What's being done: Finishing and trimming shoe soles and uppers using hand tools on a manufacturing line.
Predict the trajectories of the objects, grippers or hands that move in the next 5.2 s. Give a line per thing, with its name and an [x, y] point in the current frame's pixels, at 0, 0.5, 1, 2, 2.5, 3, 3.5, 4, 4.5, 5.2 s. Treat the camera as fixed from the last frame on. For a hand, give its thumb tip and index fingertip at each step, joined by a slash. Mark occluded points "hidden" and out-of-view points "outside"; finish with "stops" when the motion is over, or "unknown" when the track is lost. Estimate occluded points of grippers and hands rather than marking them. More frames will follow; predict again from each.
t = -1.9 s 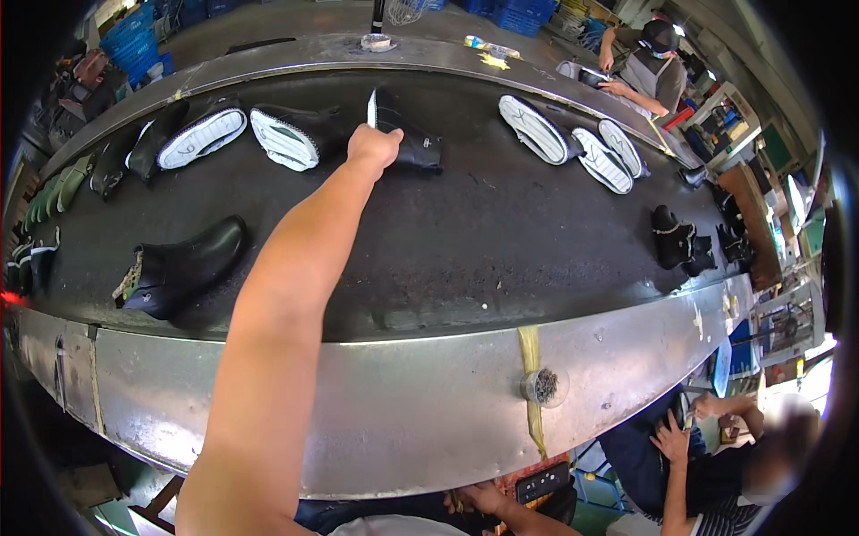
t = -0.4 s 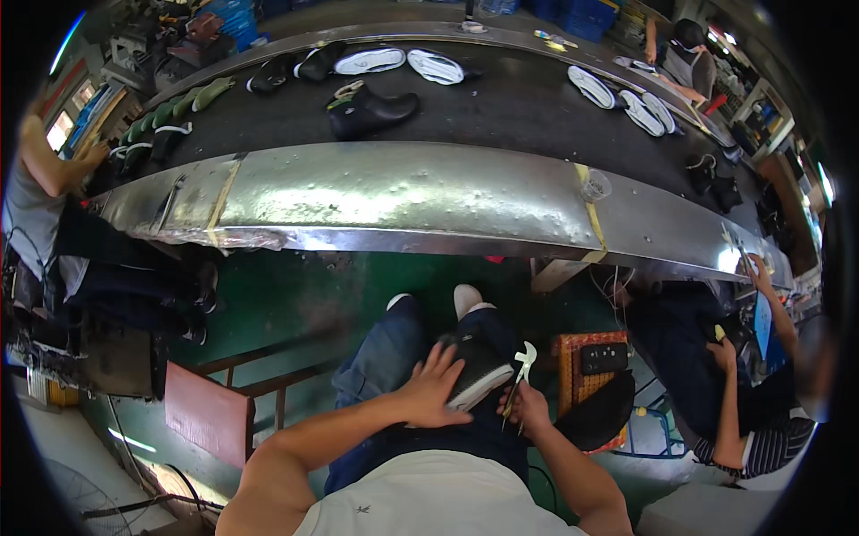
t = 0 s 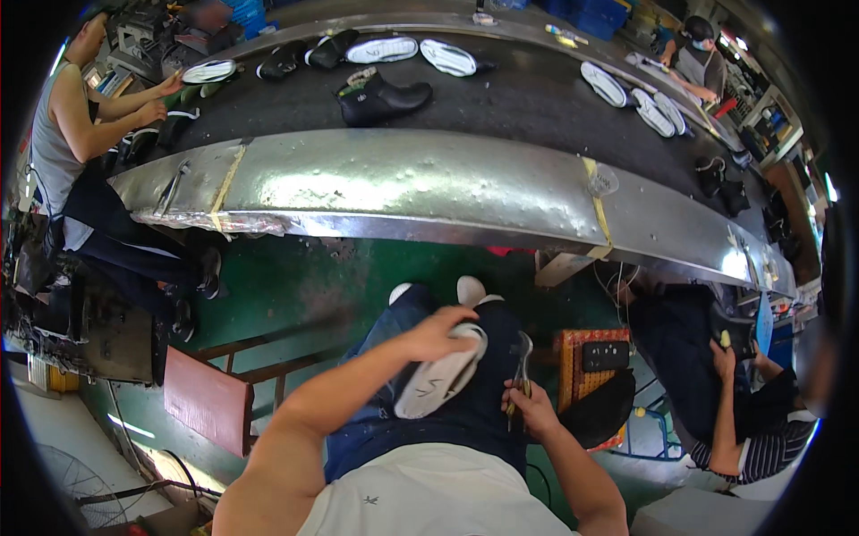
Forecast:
black ankle boot with white underside: [440, 373] [394, 365] [393, 364] [397, 360] [418, 356] [456, 364] [468, 361] [461, 364] [467, 361] [469, 364]
metal lasting pliers: [521, 375] [432, 368] [426, 352] [419, 337] [457, 348] [508, 353] [485, 375] [476, 365] [484, 377] [501, 356]
left hand: [471, 347]/[473, 317] [388, 337]/[383, 301] [386, 333]/[387, 306] [391, 333]/[388, 301] [391, 349]/[396, 333] [435, 385]/[448, 345] [462, 384]/[439, 347] [446, 360]/[449, 352] [440, 345]/[444, 345] [463, 364]/[463, 334]
right hand: [513, 387]/[507, 385] [431, 388]/[425, 386] [423, 369]/[430, 361] [426, 360]/[436, 357] [438, 368]/[443, 362] [493, 377]/[498, 364] [507, 397]/[504, 368] [494, 385]/[505, 379] [497, 405]/[502, 396] [515, 372]/[519, 363]

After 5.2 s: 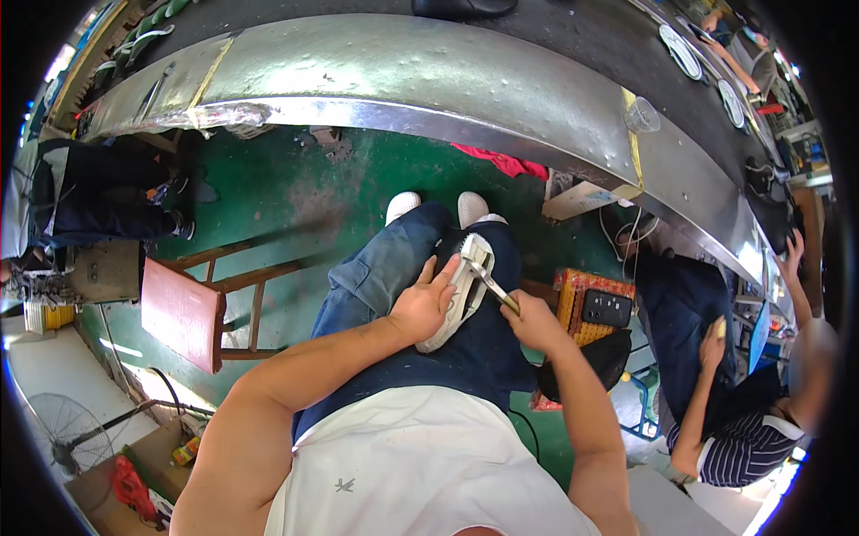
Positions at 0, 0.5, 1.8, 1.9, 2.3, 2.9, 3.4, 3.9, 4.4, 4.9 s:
black ankle boot with white underside: [456, 291] [451, 290] [445, 290] [460, 294] [471, 300] [472, 288] [481, 286] [474, 291] stops
metal lasting pliers: [494, 287] [479, 262] [516, 324] [509, 322] [501, 323] [504, 316] [501, 327] [514, 308] [521, 294] [505, 266]
left hand: [451, 289]/[454, 255] [455, 303]/[460, 263] [491, 221]/[475, 229] [465, 246]/[464, 258] [450, 275]/[455, 269] [456, 289]/[458, 268] [469, 318]/[472, 261] [469, 309]/[463, 253] [468, 288]/[485, 258] [469, 295]/[482, 258]
right hand: [506, 307]/[512, 298] [487, 277]/[496, 291] [505, 352]/[503, 340] [506, 358]/[504, 347] [513, 358]/[515, 345] [529, 328]/[526, 314] [523, 339]/[517, 316] [514, 329]/[518, 306] [512, 319]/[501, 325] [512, 281]/[510, 303]

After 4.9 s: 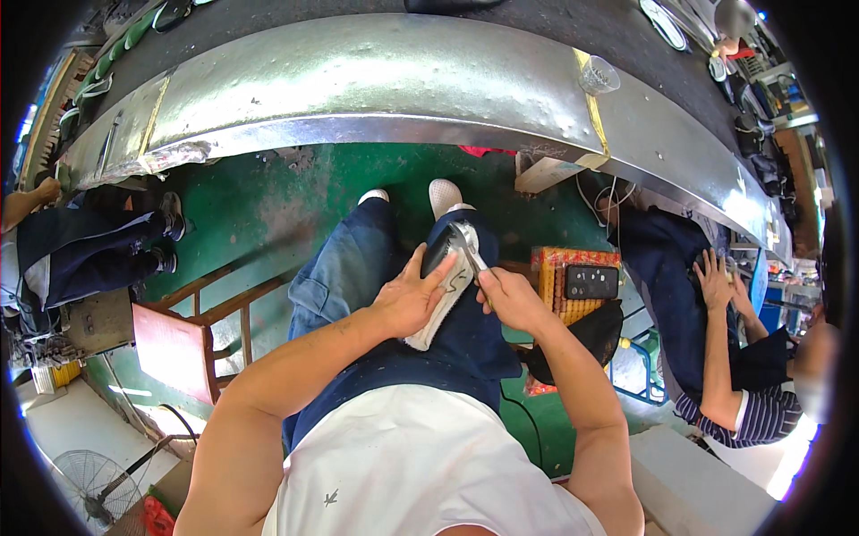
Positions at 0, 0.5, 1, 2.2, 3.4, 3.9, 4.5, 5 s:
black ankle boot with white underside: [443, 284] [437, 283] [434, 281] [434, 274] [381, 28] outside stops
metal lasting pliers: [472, 257] [487, 304] [447, 322] [490, 316] [508, 123] [506, 81] [511, 87] [517, 103]
left hand: [440, 292]/[448, 252] [446, 287]/[432, 241] [441, 284]/[430, 242] [439, 266]/[419, 243] [384, 69]/[348, 37] [456, 1]/outside outside outside
right hand: [481, 272]/[484, 294] [491, 334]/[496, 339] [464, 343]/[468, 325] [493, 326]/[479, 334] [515, 153]/[540, 135] [520, 103]/[540, 83] [524, 109]/[540, 85] [523, 121]/[540, 93]

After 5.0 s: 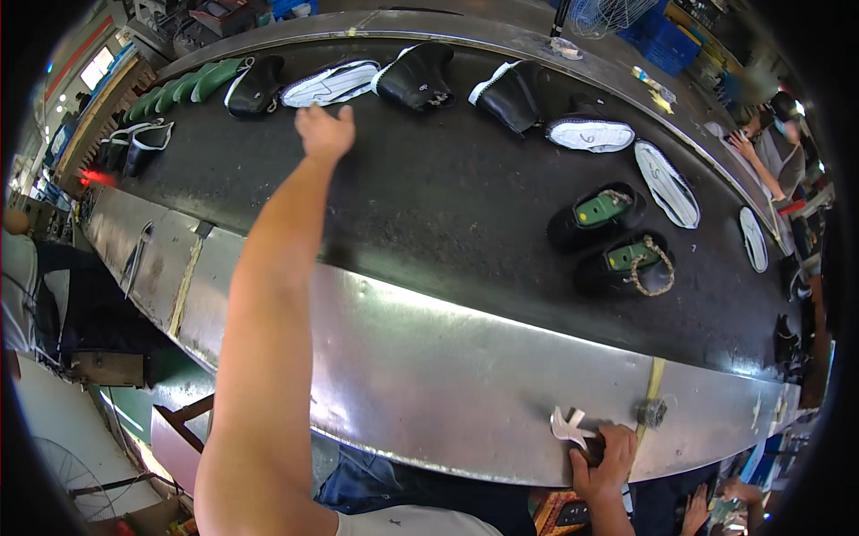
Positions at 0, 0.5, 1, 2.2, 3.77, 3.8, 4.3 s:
black ankle boot with white underside: [330, 83] [346, 82] [337, 112] outside outside outside outside
metal lasting pliers: [577, 433] [575, 452] [573, 430] outside outside outside outside
left hand: [347, 110]/[310, 103] [328, 98]/[287, 90] [318, 132]/[314, 139] [459, 535]/[475, 508] [391, 527]/[396, 506] [392, 527]/[397, 507] [387, 529]/[386, 496]
right hand: [574, 454]/[602, 430] [572, 461]/[602, 441] [577, 453]/[605, 429] outside outside stops

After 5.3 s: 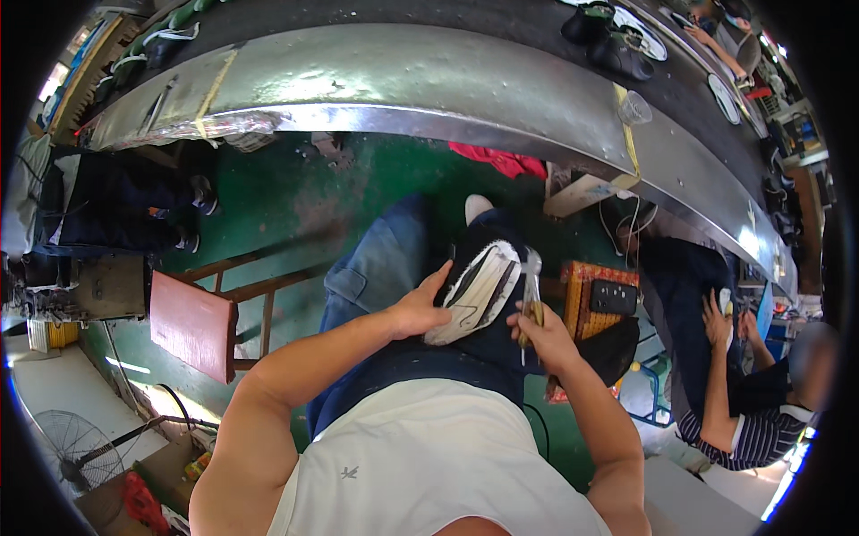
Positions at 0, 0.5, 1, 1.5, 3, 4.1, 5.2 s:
black ankle boot with white underside: [474, 291] [478, 291] [475, 289] [464, 280] [474, 284] [471, 256] [483, 283]
metal lasting pliers: [532, 295] [495, 309] [489, 296] [475, 304] [495, 269] [531, 314] [508, 298]
left hand: [445, 317]/[444, 262] [465, 325]/[441, 275] [469, 326]/[436, 277] [426, 270]/[430, 267] [464, 305]/[471, 273] [500, 249]/[500, 204] [462, 272]/[461, 262]
right hand: [514, 323]/[513, 314] [521, 337]/[517, 303] [518, 317]/[518, 300] [486, 333]/[490, 319] [503, 285]/[512, 299] [519, 343]/[517, 331] [520, 327]/[532, 320]

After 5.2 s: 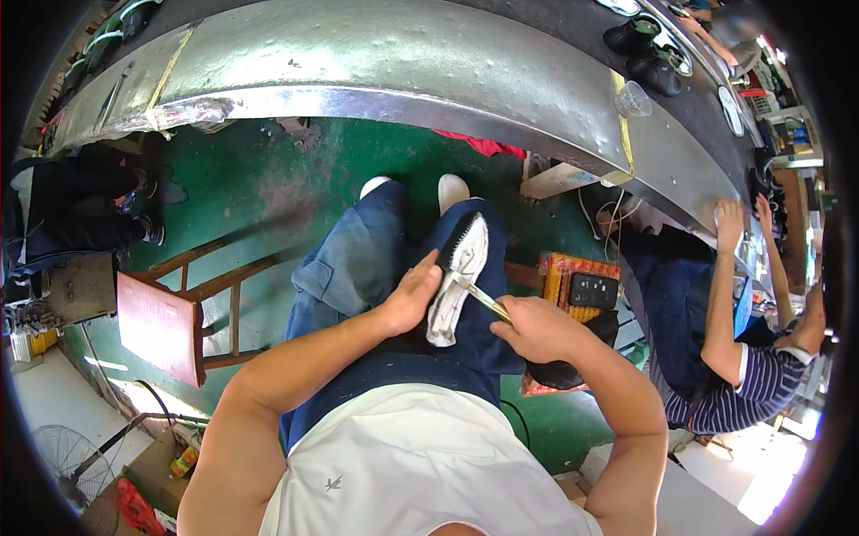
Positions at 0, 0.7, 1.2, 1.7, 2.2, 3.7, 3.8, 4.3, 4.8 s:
black ankle boot with white underside: [456, 277] [454, 265] [448, 268] [447, 267] [450, 268] [461, 142] [455, 139] [477, 26] outside
metal lasting pliers: [483, 297] [480, 275] [477, 279] [484, 248] [473, 266] [491, 292] [494, 296] [564, 109] [568, 102]
left hand: [433, 267]/[433, 253] [450, 269]/[433, 225] [437, 261]/[451, 230] [444, 267]/[461, 242] [451, 272]/[427, 233] [413, 130]/[477, 147] [400, 116]/[476, 134] outside/[489, 31] outside
right hand: [496, 329]/[509, 321] [484, 307]/[471, 299] [481, 301]/[462, 304] [491, 251]/[487, 272] [481, 286]/[486, 288] [497, 304]/[484, 318] [495, 303]/[488, 314] [570, 135]/[593, 117] [575, 125]/[596, 111]

